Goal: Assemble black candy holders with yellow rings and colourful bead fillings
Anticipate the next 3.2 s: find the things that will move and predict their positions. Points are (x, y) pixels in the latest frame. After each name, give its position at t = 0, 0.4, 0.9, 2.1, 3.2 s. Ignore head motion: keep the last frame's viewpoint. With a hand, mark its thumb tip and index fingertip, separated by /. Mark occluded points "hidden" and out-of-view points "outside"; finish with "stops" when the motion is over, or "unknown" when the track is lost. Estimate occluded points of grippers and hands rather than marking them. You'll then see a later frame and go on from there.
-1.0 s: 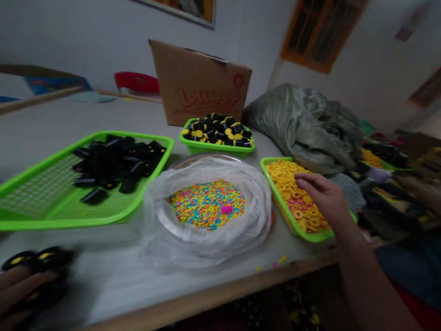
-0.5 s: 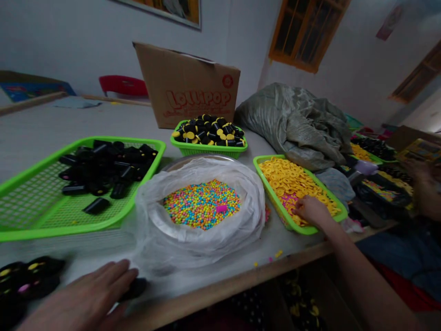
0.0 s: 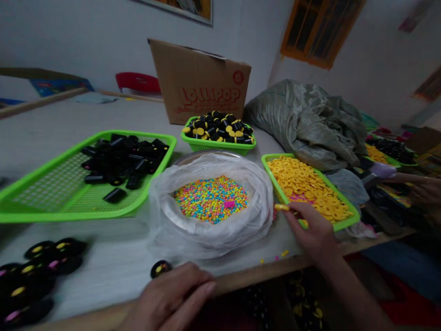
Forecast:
black candy holder: (161, 269) (161, 269) (161, 269) (148, 292) (187, 269)
yellow ring lid: (281, 208) (221, 257) (229, 262) (159, 279) (191, 284)
left hand: (218, 285)/(222, 289) (216, 259)/(220, 269) (225, 272)/(231, 274) (153, 277)/(164, 279) (191, 296)/(196, 251)
right hand: (287, 215)/(283, 209) (246, 274)/(228, 263) (238, 269)/(233, 255) (162, 291)/(157, 274) (199, 284)/(198, 253)

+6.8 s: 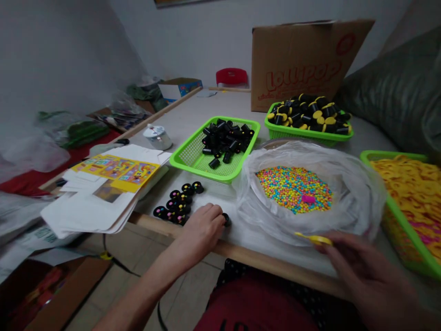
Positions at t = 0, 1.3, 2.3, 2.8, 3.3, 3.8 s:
black candy holder: (225, 220) (233, 225) (233, 225) (233, 225) (231, 232) (231, 231)
yellow ring lid: (317, 239) (262, 250) (252, 252) (245, 258) (233, 227) (233, 226)
left hand: (221, 221)/(221, 228) (265, 256)/(267, 252) (255, 256)/(256, 259) (243, 252)/(247, 257) (231, 222)/(236, 228) (232, 220)/(232, 225)
right hand: (322, 249)/(319, 239) (268, 255)/(263, 247) (254, 256)/(255, 253) (253, 270)/(239, 254) (235, 235)/(231, 221) (234, 232)/(230, 223)

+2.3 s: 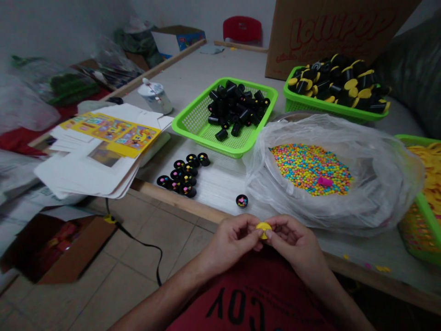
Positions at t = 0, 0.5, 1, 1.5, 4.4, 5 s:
yellow ring lid: (263, 229) (256, 233) (242, 202) (242, 201) hidden hidden
black candy holder: (203, 159) (203, 159) (203, 159) (203, 159) hidden (270, 213)
left hand: (267, 233)/(267, 235) (254, 228)/(257, 233) (241, 198)/(244, 204) (242, 196)/(239, 200) unknown
right hand: (266, 232)/(266, 229) (263, 245)/(250, 230) (244, 210)/(240, 197) (242, 208)/(238, 199) outside outside

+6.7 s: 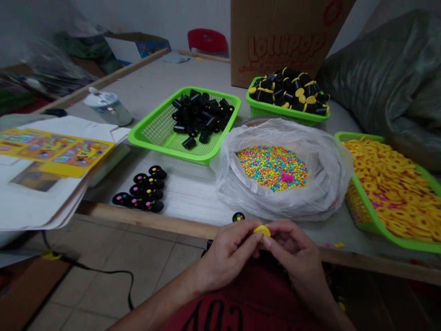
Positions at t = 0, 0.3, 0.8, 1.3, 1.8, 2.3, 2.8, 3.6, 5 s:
black candy holder: (238, 218) (238, 218) (235, 221) (236, 223) (236, 216) (254, 210) (257, 217) (254, 218) (265, 218)
yellow ring lid: (262, 232) (256, 232) (242, 223) (238, 221) (240, 224) (255, 221) (258, 211) (257, 216) (267, 229)
left hand: (264, 237)/(269, 242) (259, 236)/(264, 229) (230, 217)/(238, 216) (237, 215)/(241, 219) (242, 223)/(241, 214) (254, 224)/(253, 202) (256, 235)/(262, 208) (255, 231)/(259, 209) (268, 239)/(271, 205)
right hand: (266, 240)/(268, 232) (263, 246)/(262, 223) (248, 233)/(244, 218) (241, 229)/(236, 216) (244, 233)/(236, 214) (252, 227)/(255, 202) (260, 225)/(257, 204) (258, 228)/(256, 208) (275, 237)/(272, 208)

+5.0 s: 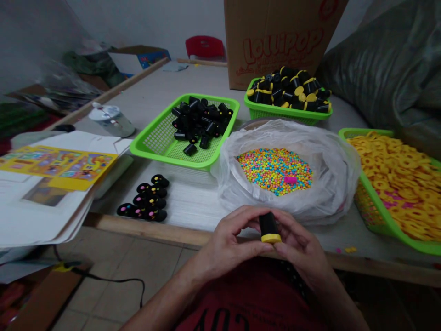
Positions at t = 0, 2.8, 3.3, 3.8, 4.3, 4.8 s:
black candy holder: (160, 181) hidden (241, 222) stops
yellow ring lid: hidden hidden hidden (275, 225) (272, 241) (251, 262)
right hand: (279, 247)/(275, 215) (391, 179)/(391, 184) (382, 185)/(383, 183) (300, 228)/(291, 216) (277, 246)/(274, 237) (259, 271)/(248, 255)

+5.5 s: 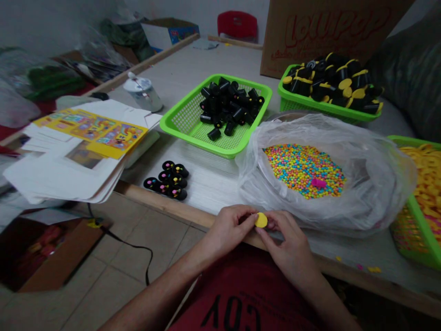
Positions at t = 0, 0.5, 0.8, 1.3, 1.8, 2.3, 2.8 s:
black candy holder: (258, 225) (259, 227) (262, 217) (271, 219) (268, 224) (266, 219) (270, 213)
yellow ring lid: (261, 220) (261, 221) (266, 225) (271, 230) (266, 234) (263, 228) (267, 223)
left hand: (259, 217)/(265, 219) (260, 218)/(261, 221) (266, 224)/(263, 215) (266, 235)/(268, 211) (271, 244)/(276, 214) (265, 232)/(270, 210) (265, 225)/(271, 202)
right hand: (263, 231)/(262, 219) (258, 231)/(259, 214) (268, 232)/(264, 213) (267, 237)/(270, 212) (269, 236)/(269, 214) (270, 234)/(269, 211) (273, 228)/(274, 206)

